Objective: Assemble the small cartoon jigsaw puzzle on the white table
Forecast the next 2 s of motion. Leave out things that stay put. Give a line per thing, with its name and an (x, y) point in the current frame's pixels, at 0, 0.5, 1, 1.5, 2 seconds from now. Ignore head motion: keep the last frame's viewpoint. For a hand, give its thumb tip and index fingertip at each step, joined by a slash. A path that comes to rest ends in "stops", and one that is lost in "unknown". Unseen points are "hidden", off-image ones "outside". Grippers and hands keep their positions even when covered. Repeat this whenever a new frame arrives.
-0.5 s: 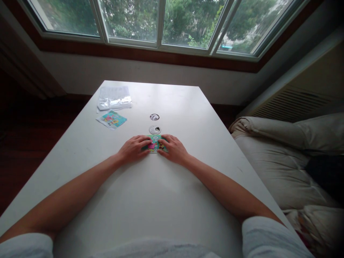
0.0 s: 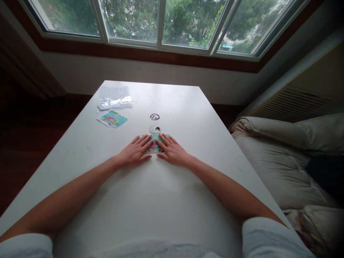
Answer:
left hand: (151, 156)/(155, 141) (149, 153)/(152, 138) (146, 150)/(150, 138) (143, 146)/(148, 137) (143, 147)/(148, 140)
right hand: (157, 155)/(155, 140) (158, 154)/(155, 140) (160, 149)/(158, 138) (167, 144)/(164, 139) (165, 146)/(162, 142)

